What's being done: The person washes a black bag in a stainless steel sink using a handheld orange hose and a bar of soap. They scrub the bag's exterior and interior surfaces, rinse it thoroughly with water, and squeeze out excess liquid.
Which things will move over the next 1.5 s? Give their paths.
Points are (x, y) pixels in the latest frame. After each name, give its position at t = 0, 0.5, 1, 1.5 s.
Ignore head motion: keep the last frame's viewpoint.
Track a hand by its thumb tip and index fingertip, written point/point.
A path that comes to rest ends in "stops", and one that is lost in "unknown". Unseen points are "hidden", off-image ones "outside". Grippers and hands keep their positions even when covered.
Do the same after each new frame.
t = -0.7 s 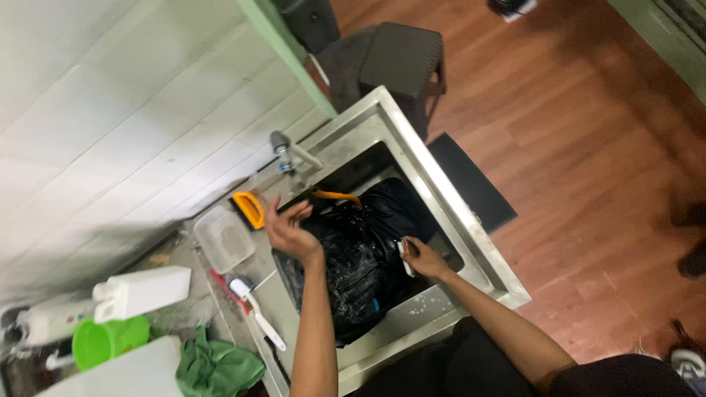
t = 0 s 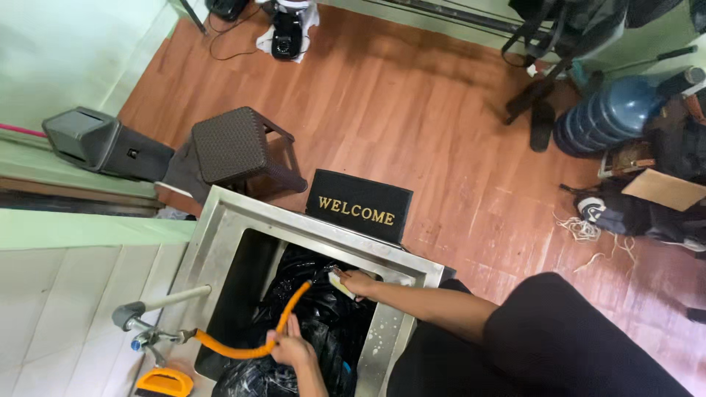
orange hose: (263, 351) (277, 380) (284, 363) (282, 352)
left hand: (267, 333)/(275, 331) (286, 363)/(293, 363) (289, 349)/(296, 344) (282, 338)/(286, 334)

